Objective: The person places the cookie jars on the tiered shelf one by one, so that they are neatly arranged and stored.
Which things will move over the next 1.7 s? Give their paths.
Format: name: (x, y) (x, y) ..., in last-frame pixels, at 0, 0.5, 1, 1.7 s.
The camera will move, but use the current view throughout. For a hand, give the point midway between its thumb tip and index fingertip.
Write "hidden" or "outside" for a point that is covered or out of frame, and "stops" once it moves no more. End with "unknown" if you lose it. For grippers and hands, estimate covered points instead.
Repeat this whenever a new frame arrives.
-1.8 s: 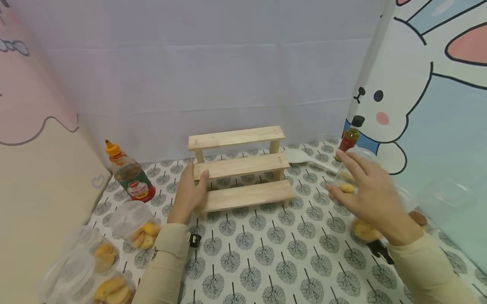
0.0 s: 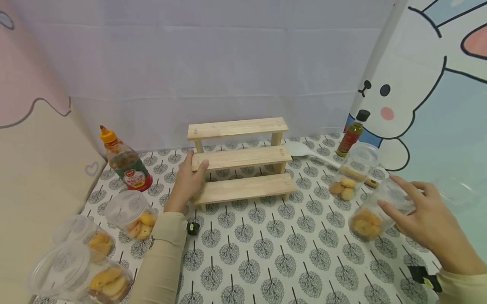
clear jar of golden cookies: (380, 209) (378, 206) (360, 183) (302, 151)
right hand: (382, 188) (380, 182) (363, 158) (297, 121)

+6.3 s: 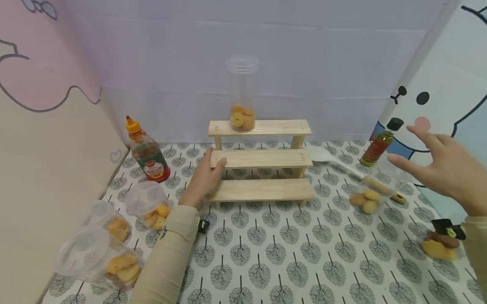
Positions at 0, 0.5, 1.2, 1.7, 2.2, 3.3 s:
clear jar of small round cookies: (380, 184) (381, 184) (381, 183) (380, 184) (380, 185) (379, 162)
right hand: (400, 141) (392, 157) (383, 160) (383, 161) (382, 161) (381, 136)

